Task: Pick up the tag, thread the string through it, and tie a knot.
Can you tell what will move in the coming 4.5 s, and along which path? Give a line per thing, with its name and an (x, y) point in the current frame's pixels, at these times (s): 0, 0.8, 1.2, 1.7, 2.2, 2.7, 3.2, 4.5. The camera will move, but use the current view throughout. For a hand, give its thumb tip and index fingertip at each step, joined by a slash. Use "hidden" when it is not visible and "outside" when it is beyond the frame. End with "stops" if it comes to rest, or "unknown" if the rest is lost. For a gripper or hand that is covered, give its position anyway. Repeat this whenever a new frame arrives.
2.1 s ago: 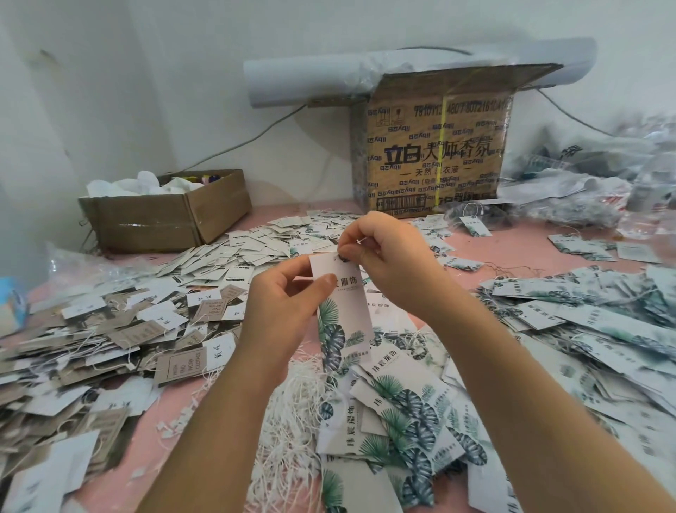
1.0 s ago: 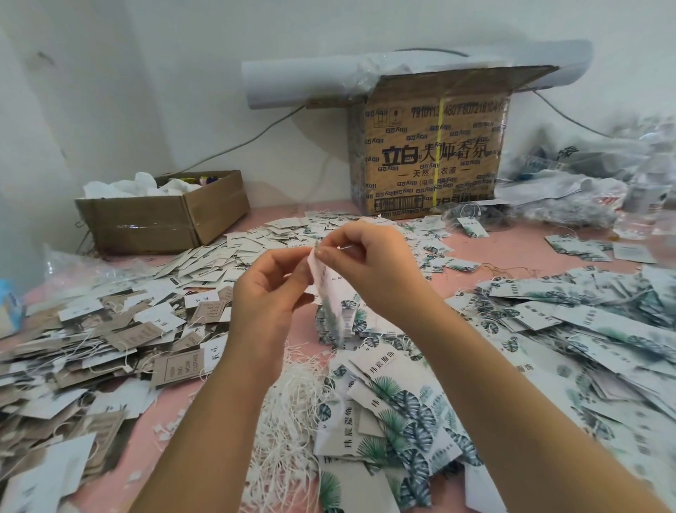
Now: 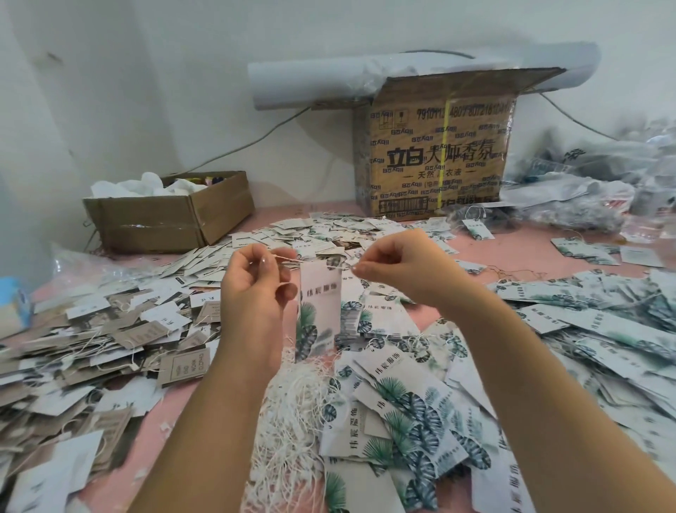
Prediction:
white leaf-print tag: (319, 307) (328, 320) (330, 331) (326, 329) (331, 331) (332, 332) (332, 335) (333, 338)
white tag string: (314, 264) (338, 266) (331, 274) (333, 279) (344, 283) (343, 284) (341, 284) (335, 284)
left hand: (271, 252)/(278, 253) (308, 267)/(313, 252) (328, 267)/(322, 263) (333, 269)/(325, 265) (344, 274)/(335, 272) (346, 278)/(339, 273) (343, 273)/(329, 265) (338, 268)/(321, 263)
right hand: (345, 268)/(355, 278) (384, 248)/(378, 243) (344, 262)/(327, 252) (337, 273)/(333, 268) (345, 266)/(335, 267) (340, 274)/(341, 273) (336, 266)/(341, 270) (334, 269)/(329, 267)

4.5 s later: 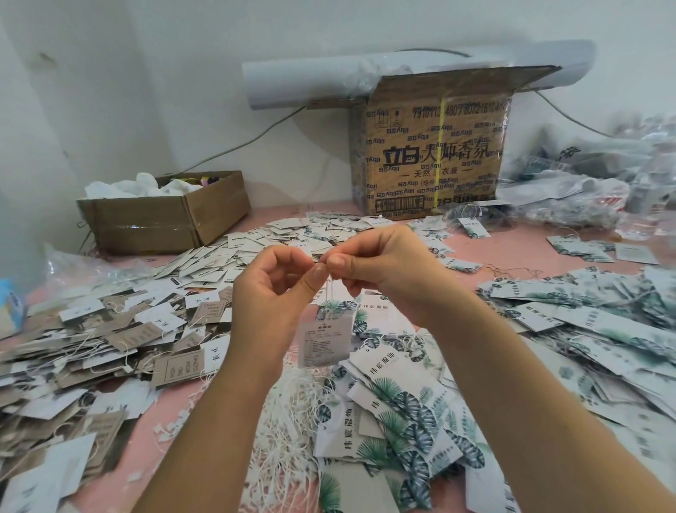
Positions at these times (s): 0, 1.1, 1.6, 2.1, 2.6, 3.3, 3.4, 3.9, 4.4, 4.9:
white leaf-print tag: (324, 338) (362, 328) (310, 285) (341, 281) (379, 341) (394, 379) (395, 386) stops
white tag string: (327, 285) (356, 241) (323, 258) hidden hidden hidden hidden hidden hidden hidden
white tag string: hidden hidden hidden hidden hidden hidden hidden (316, 380) (315, 338) (325, 313)
left hand: (331, 268)/(314, 263) (366, 328)/(381, 306) (286, 248)/(337, 253) (327, 293)/(339, 270) (290, 383)/(331, 381) (318, 415)/(314, 405) (323, 419)/(312, 406) (321, 379)/(317, 378) (313, 339)/(323, 344) (330, 331)/(334, 349)
right hand: (327, 269)/(321, 267) (364, 200)/(361, 211) (330, 254)/(329, 260) (326, 272)/(323, 282) (366, 339)/(369, 332) (370, 364)/(408, 353) (368, 356)/(404, 349) (347, 328)/(370, 333) (312, 343)/(319, 339) (331, 281)/(339, 283)

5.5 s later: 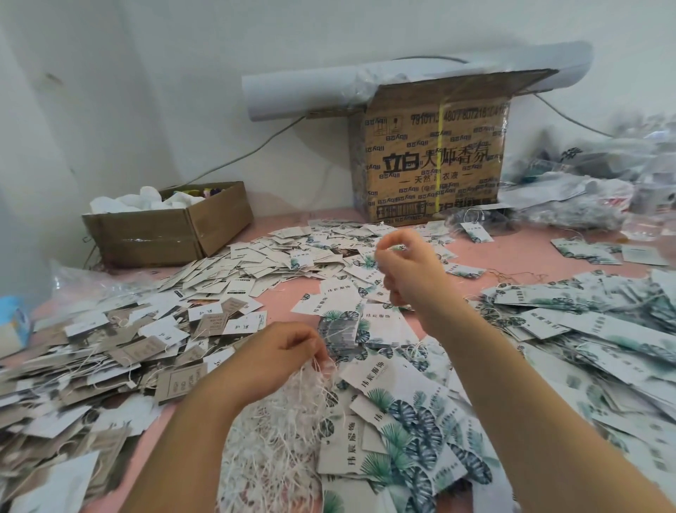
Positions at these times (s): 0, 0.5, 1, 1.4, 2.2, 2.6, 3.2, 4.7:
white leaf-print tag: (340, 300) (340, 300) (340, 300) (340, 300) (340, 300) (290, 303) (296, 314) (300, 320)
white tag string: (352, 304) (321, 336) (331, 324) (336, 318) (348, 305) (343, 284) hidden hidden
left hand: (321, 338)/(331, 360) (321, 321)/(329, 338) (315, 323)/(326, 343) (319, 331)/(324, 349) (319, 314)/(318, 310) (280, 288)/(291, 286) (297, 310)/(300, 300) (297, 313)/(283, 278)
right hand: (374, 256)/(376, 253) (317, 336)/(324, 339) (342, 309)/(344, 320) (344, 298)/(346, 303) (347, 297)/(344, 302) (342, 283)/(335, 290) (362, 330)/(403, 332) (394, 293)/(408, 313)

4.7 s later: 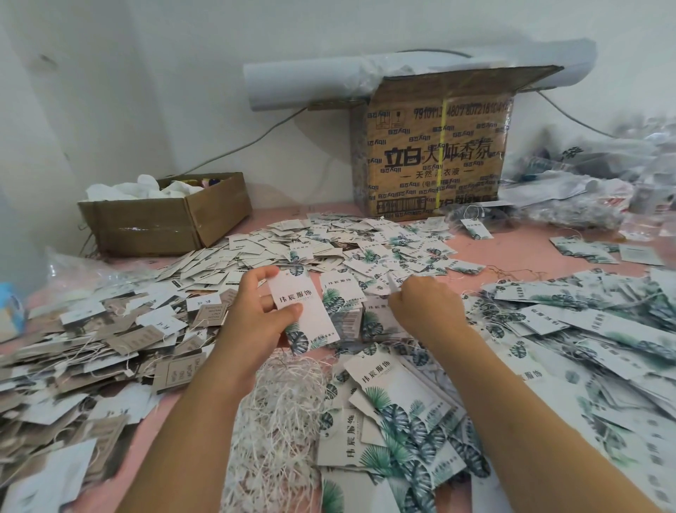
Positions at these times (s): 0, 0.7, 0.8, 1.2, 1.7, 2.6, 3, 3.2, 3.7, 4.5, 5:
white leaf-print tag: (303, 310) (291, 287) (285, 289) (307, 301) (330, 303) (336, 303) (345, 300) (342, 305) (333, 311) (309, 319) (316, 338)
white tag string: hidden hidden hidden (341, 267) (331, 251) (328, 254) (328, 251) (321, 256) (316, 260) (326, 271) (320, 276)
left hand: (298, 304)/(284, 269) (260, 267)/(282, 267) (268, 269)/(274, 268) (296, 283)/(296, 269) (318, 268)/(330, 260) (318, 255)/(339, 272) (300, 259)/(330, 254) (312, 261)/(326, 259) (306, 262)/(316, 272) (278, 264)/(284, 263) (321, 275)/(318, 265)
right hand: (395, 287)/(409, 307) (302, 297)/(295, 296) (301, 303)/(296, 304) (322, 268)/(324, 264) (320, 249)/(337, 256) (326, 244)/(330, 244) (325, 243)/(328, 243) (320, 250)/(321, 250) (318, 263)/(318, 265) (384, 251)/(374, 249) (320, 268)/(327, 272)

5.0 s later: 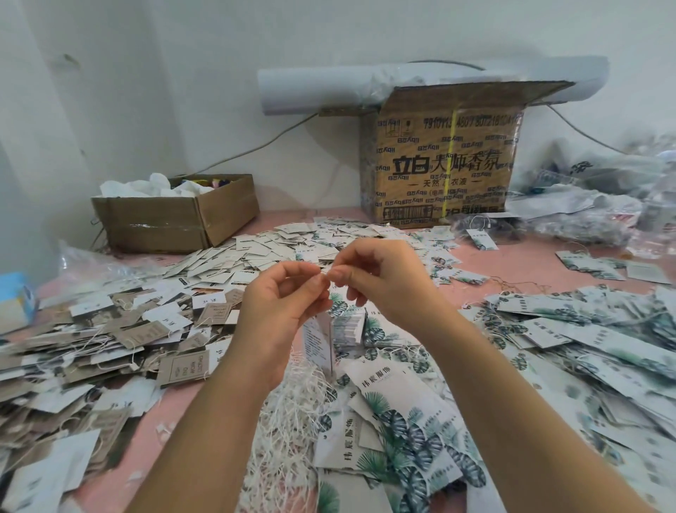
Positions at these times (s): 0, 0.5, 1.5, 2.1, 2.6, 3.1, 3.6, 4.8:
white tag string: (325, 280) (326, 285) (331, 287) (332, 289) (334, 288) (333, 287) (332, 287) (318, 300)
left hand: (326, 279)/(323, 269) (327, 278)/(320, 268) (331, 282)/(322, 276) (333, 282)/(327, 277) (330, 279)/(321, 273) (330, 277)/(320, 273) (330, 275)/(318, 270) (321, 300)/(317, 290)
right hand: (326, 272)/(332, 276) (326, 274)/(329, 274) (335, 279)/(335, 277) (334, 275)/(336, 285) (337, 273)/(338, 284) (337, 273)/(337, 282) (333, 277)/(334, 287) (316, 297)/(311, 301)

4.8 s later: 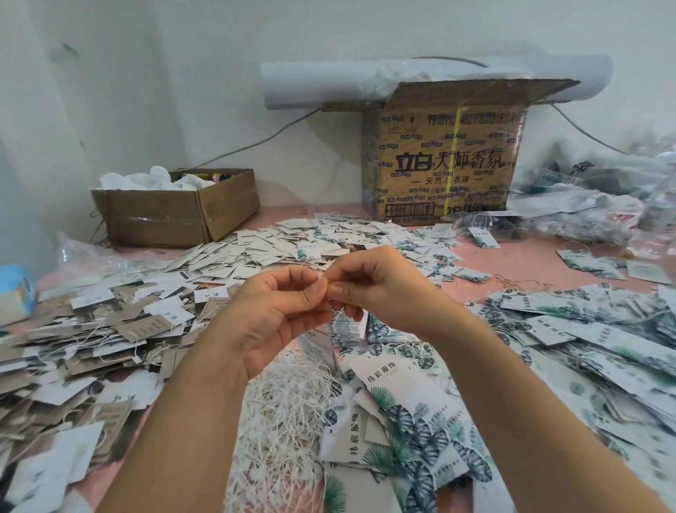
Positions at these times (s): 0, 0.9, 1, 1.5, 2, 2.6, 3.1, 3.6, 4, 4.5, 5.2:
white leaf-print tag: (319, 343) (335, 346) (332, 346) (336, 345) (336, 349) (348, 345) (354, 337) (349, 330) (351, 330) (352, 327) (343, 332)
white tag string: (326, 294) (330, 285) (333, 283) (334, 285) (327, 289) (357, 301) (373, 294) (357, 306) (350, 310) (350, 309) (347, 285)
left hand: (330, 294)/(325, 284) (359, 301)/(352, 304) (347, 293)/(349, 308) (344, 305)/(352, 315) (332, 329)/(346, 294) (325, 324)/(310, 293) (345, 349)/(337, 316) (345, 334)/(334, 302) (374, 334)/(358, 317) (366, 323)/(354, 331) (334, 276)/(332, 290)
right hand: (323, 291)/(318, 295) (336, 257)/(329, 264) (338, 257)/(331, 263) (340, 268)/(338, 276) (351, 275)/(347, 286) (343, 278)/(345, 291) (378, 285)/(374, 297) (357, 299)/(354, 309) (354, 295)/(348, 310) (354, 300)/(349, 311) (368, 267)/(360, 274)

